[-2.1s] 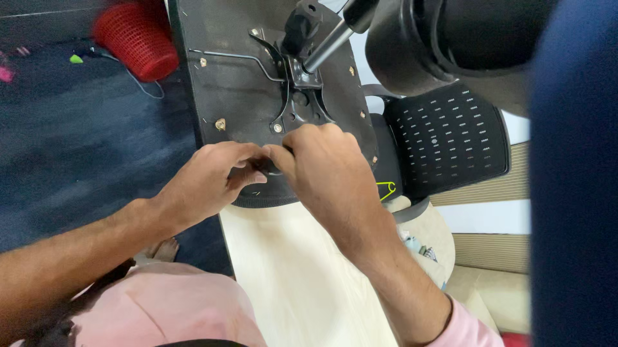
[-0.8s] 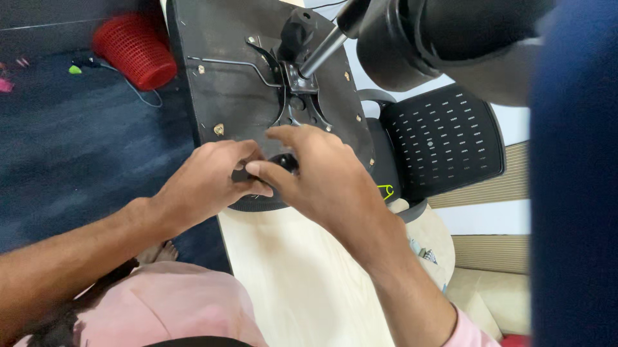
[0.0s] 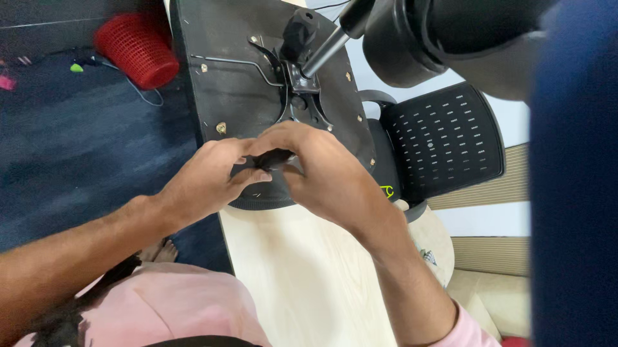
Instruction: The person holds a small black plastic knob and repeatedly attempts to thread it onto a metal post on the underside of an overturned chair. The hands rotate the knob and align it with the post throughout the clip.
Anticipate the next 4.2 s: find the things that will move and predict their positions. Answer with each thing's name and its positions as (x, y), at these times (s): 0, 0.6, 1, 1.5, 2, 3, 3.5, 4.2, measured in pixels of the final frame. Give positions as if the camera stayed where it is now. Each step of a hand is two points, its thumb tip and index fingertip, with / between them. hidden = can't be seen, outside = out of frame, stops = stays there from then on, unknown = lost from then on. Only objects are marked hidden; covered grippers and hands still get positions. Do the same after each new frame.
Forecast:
left hand: (278, 181)/(276, 155) (274, 185)/(264, 154) (276, 185)/(259, 157) (278, 169)/(275, 141) (272, 170)/(276, 142) (292, 185)/(282, 132) (286, 185)/(272, 147) (283, 175)/(284, 145)
right hand: (270, 163)/(244, 141) (281, 164)/(264, 153) (275, 167)/(269, 151) (250, 156)/(275, 125) (254, 152)/(251, 123) (267, 156)/(273, 142) (273, 153)/(291, 153) (264, 152)/(267, 120)

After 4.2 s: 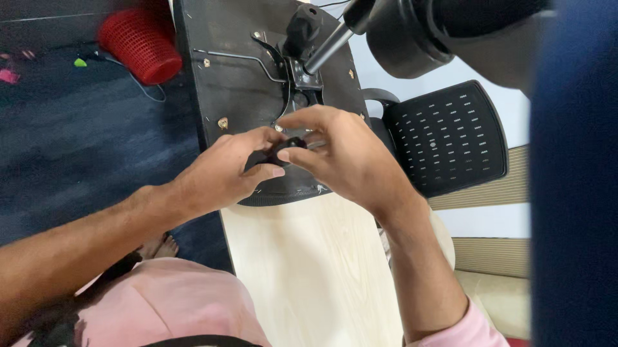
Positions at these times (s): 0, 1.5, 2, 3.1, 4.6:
black-handled screwdriver: (276, 153) (272, 160) (271, 166) (263, 169) (271, 150)
left hand: (288, 172)/(289, 142) (277, 175)/(273, 162) (276, 184)/(276, 165) (275, 183)/(270, 165) (275, 169)/(276, 149)
right hand: (270, 148)/(274, 116) (286, 160)/(297, 153) (289, 149)/(313, 170) (273, 162)/(285, 162) (273, 158)/(273, 126)

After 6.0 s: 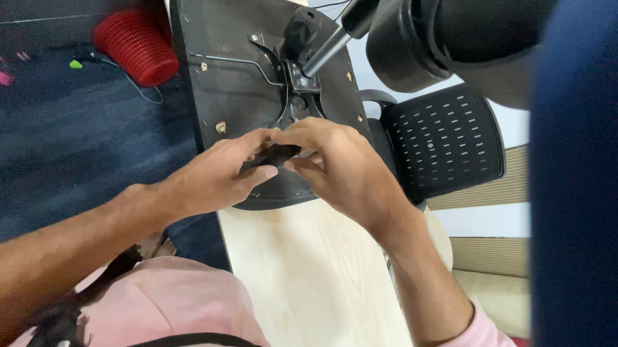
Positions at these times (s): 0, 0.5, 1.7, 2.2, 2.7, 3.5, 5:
black-handled screwdriver: (274, 155) (273, 161) (275, 150) (276, 171) (268, 172) (273, 164) (275, 158)
left hand: (282, 172)/(289, 139) (289, 194)/(286, 147) (279, 171)/(279, 137) (292, 188)/(290, 166) (285, 190)/(281, 175) (279, 179)/(278, 163) (277, 183)/(271, 160)
right hand: (268, 151)/(263, 124) (278, 158)/(282, 135) (278, 159)/(279, 125) (272, 160)/(286, 157) (270, 159)/(294, 175) (286, 168)/(279, 154) (281, 162)/(276, 141)

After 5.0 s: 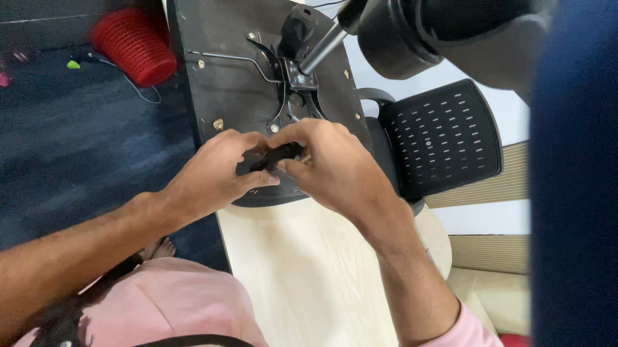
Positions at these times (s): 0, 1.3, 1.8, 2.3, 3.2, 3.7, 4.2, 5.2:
left hand: (275, 182)/(269, 159) (280, 185)/(274, 150) (283, 183)/(271, 150) (283, 174)/(282, 140) (264, 191)/(251, 187) (239, 190)/(237, 189) (241, 186)/(236, 190) (250, 184)/(239, 188)
right hand: (279, 160)/(273, 140) (286, 145)/(317, 166) (286, 150)/(310, 153) (272, 152)/(276, 124) (289, 166)/(288, 140) (284, 154)/(297, 159) (275, 172)/(271, 141) (289, 165)/(269, 143)

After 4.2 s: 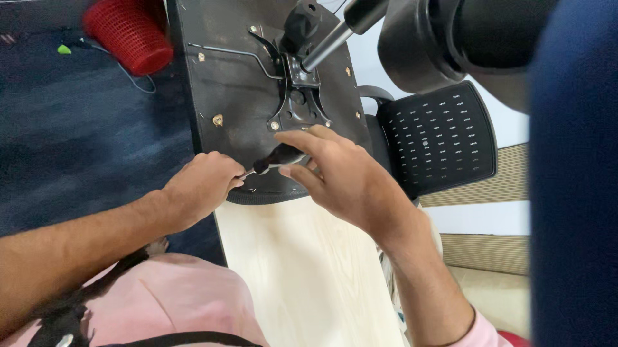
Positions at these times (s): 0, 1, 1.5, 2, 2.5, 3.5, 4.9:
left hand: (243, 180)/(238, 184) (253, 179)/(241, 183) (286, 179)/(276, 139) (290, 184)/(286, 146) (275, 178)/(285, 158) (279, 176)/(282, 153) (276, 175)/(280, 154)
right hand: (282, 169)/(279, 137) (296, 162)/(277, 139) (275, 149)/(306, 168) (274, 158)/(275, 135) (272, 165)/(272, 133) (270, 149)/(294, 128) (287, 157)/(280, 143)

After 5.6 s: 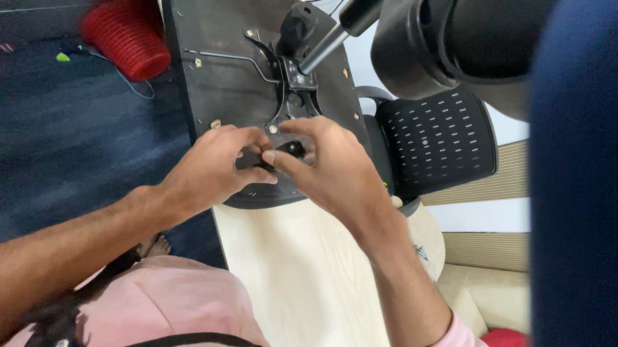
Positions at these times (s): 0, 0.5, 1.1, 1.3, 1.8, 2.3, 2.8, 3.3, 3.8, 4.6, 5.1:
left hand: (271, 182)/(265, 157) (274, 187)/(261, 157) (273, 171)/(273, 149) (272, 179)/(259, 154) (279, 177)/(273, 149) (269, 174)/(266, 155) (277, 179)/(272, 155) (277, 184)/(273, 159) (280, 176)/(282, 152) (272, 179)/(268, 159) (271, 188)/(266, 162)
right hand: (270, 151)/(284, 121) (281, 161)/(290, 150) (272, 154)/(264, 130) (277, 151)/(291, 138) (284, 150)/(265, 129) (275, 150)/(270, 123) (271, 155)/(285, 135) (283, 161)/(285, 148) (282, 159)/(260, 133) (275, 154)/(286, 130) (284, 162)/(294, 149)

